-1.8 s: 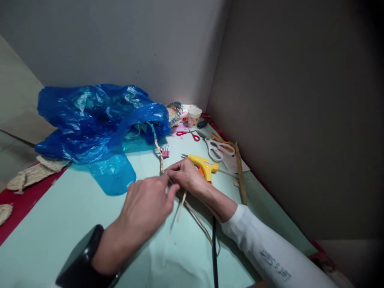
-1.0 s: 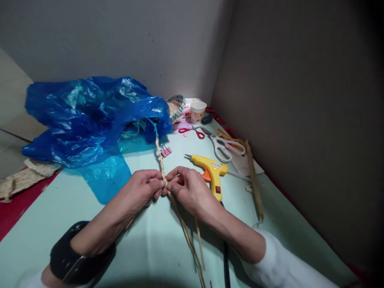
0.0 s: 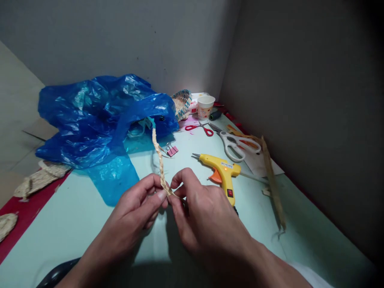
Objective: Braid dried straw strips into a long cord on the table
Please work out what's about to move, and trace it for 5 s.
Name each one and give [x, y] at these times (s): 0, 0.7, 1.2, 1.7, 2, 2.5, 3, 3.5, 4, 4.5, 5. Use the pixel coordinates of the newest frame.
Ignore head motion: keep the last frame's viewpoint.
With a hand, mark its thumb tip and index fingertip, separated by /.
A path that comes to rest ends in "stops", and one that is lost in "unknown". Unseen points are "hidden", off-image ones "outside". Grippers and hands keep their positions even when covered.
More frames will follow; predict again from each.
braided straw cord: [163, 178] [181, 194] [182, 190] [159, 171] [161, 171] [162, 174] [179, 185] [176, 188] [172, 179] [141, 163] [142, 163]
pink binder clip: [172, 150] [172, 150] [172, 150] [172, 150] [172, 150] [172, 150] [172, 150] [172, 150] [172, 150] [168, 146] [166, 144]
left hand: [171, 188]/[167, 197] [184, 208]/[178, 226] [187, 203]/[178, 222] [164, 183]/[161, 199] [169, 184]/[168, 192] [169, 185]/[166, 195] [184, 197]/[178, 211] [180, 196]/[174, 214] [170, 194]/[171, 207] [147, 174]/[141, 190] [146, 173]/[148, 182]
right hand: [174, 202]/[171, 191] [175, 171]/[181, 185] [182, 165]/[185, 177] [173, 197]/[178, 210] [165, 217]/[159, 217] [169, 182]/[173, 190] [180, 171]/[182, 182] [177, 170]/[175, 179] [171, 144]/[170, 151] [168, 147]/[166, 146] [168, 138]/[168, 144]

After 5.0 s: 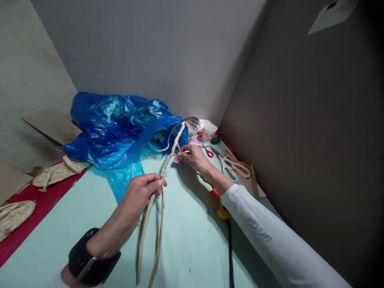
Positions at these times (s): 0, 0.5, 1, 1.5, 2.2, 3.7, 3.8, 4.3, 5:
braided straw cord: [164, 172] [169, 176] [172, 179] [173, 182] [170, 182] [169, 172] [169, 173] [173, 178] [177, 180]
pink binder clip: [178, 158] [184, 174] [182, 176] [180, 172] [182, 171] [174, 163] [173, 164] [177, 166] [181, 167]
left hand: [167, 180]/[166, 188] [171, 183]/[168, 192] [174, 187]/[171, 197] [175, 190]/[168, 201] [170, 189]/[167, 199] [173, 180]/[169, 189] [173, 180]/[169, 189] [176, 185]/[172, 193] [180, 187]/[177, 184]
right hand: [180, 154]/[179, 159] [187, 173]/[182, 170] [186, 174]/[184, 168] [184, 170]/[182, 165] [185, 170]/[182, 166] [175, 159]/[175, 164] [175, 160]/[175, 164] [178, 166]/[179, 162] [180, 183]/[177, 195]

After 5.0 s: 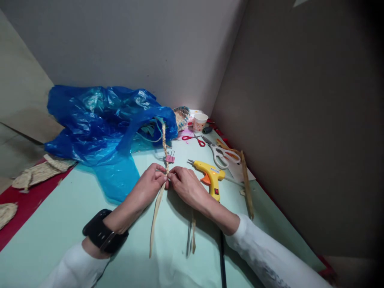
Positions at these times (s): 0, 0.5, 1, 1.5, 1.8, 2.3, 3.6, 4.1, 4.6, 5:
braided straw cord: [167, 170] [167, 172] [165, 171] [167, 170] [170, 167] [160, 171] [170, 174] [164, 169] [158, 164] [157, 163]
pink binder clip: [170, 158] [170, 158] [170, 158] [170, 158] [170, 158] [170, 158] hidden hidden [168, 155] [172, 148]
left hand: [170, 176]/[167, 175] [163, 178]/[163, 186] [166, 184]/[170, 187] [163, 197]/[169, 184] [175, 196]/[178, 187] [170, 177]/[168, 181] [173, 184]/[173, 188] [164, 179]/[161, 183] [159, 172]/[156, 176] [158, 171]/[155, 175]
right hand: [170, 173]/[168, 185] [171, 178]/[168, 185] [171, 179]/[167, 186] [169, 176]/[161, 182] [172, 173]/[169, 179] [166, 179]/[157, 190] [168, 155]/[165, 167] [168, 155]/[166, 163] [170, 154]/[170, 156] [172, 144]/[173, 148]

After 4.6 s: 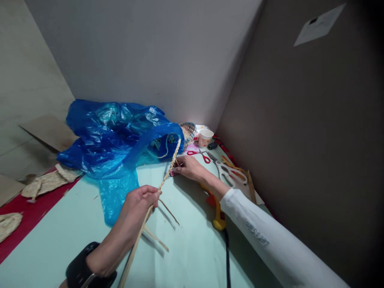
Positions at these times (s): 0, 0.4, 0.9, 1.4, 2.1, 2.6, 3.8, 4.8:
braided straw cord: [164, 181] [163, 180] [166, 186] [167, 186] [166, 190] [166, 187] [173, 174] [171, 181]
pink binder clip: [173, 170] [178, 165] [177, 183] [178, 182] [170, 184] [171, 181] [174, 165] [174, 174]
left hand: [164, 190]/[161, 193] [164, 189]/[160, 192] [169, 192]/[163, 193] [169, 193]/[164, 195] [172, 197]/[166, 202] [172, 192]/[166, 196] [179, 180]/[175, 181] [177, 188]/[172, 191]
right hand: [175, 170]/[175, 171] [178, 160]/[179, 164] [180, 182]/[178, 178] [180, 180]/[180, 175] [173, 182]/[170, 178] [178, 175]/[176, 174] [183, 162]/[177, 154] [189, 177]/[183, 174]

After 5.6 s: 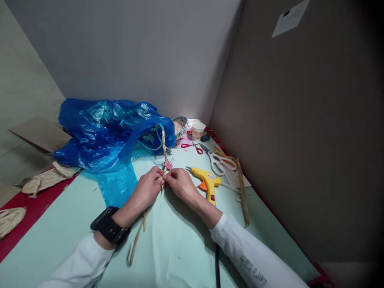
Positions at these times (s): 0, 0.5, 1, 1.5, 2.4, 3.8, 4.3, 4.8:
braided straw cord: [165, 172] [165, 174] [165, 174] [165, 177] [164, 166] [152, 174] [146, 165] [139, 155]
pink binder clip: [168, 165] [168, 165] [168, 165] [168, 165] [168, 165] [166, 170] [154, 200] [165, 189]
left hand: [164, 180]/[166, 178] [162, 180]/[165, 186] [159, 197]/[168, 189] [171, 198]/[171, 190] [170, 173]/[171, 171] [154, 176]/[152, 187] unknown
right hand: [166, 177]/[166, 184] [168, 179]/[164, 182] [169, 178]/[164, 182] [169, 179]/[165, 181] [167, 173]/[162, 177] [172, 166]/[166, 171] [156, 204]/[157, 191] [176, 187]/[170, 181]

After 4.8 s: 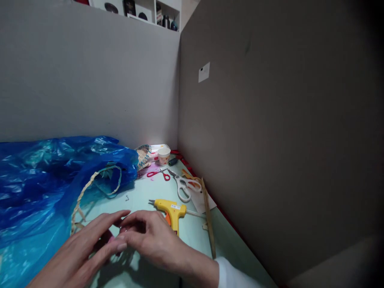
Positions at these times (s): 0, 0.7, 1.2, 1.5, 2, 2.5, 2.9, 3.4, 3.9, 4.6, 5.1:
pink binder clip: [115, 242] [108, 215] [107, 218] [103, 222] [88, 245] [77, 287] outside [23, 277] outside outside outside
dark green thread spool: [173, 162] [171, 162] [172, 162] [176, 157] [121, 212] [110, 229] [118, 218] [124, 220] [131, 209] [185, 162] [124, 179]
left hand: [130, 238]/[132, 215] [119, 199]/[112, 211] [119, 204]/[110, 208] [115, 204]/[111, 210] [104, 212]/[110, 209] [98, 244]/[112, 223] [103, 254]/[102, 271] [48, 233]/[44, 246] [14, 230]/outside unknown
right hand: [121, 238]/[117, 231] [168, 163]/[170, 159] [170, 164]/[172, 161] [171, 159]/[172, 158] [116, 191]/[116, 218] [115, 211]/[109, 228] [120, 210]/[118, 214] [120, 218]/[119, 216] [128, 199]/[127, 203] [185, 156]/[187, 159] [124, 186]/[118, 165]

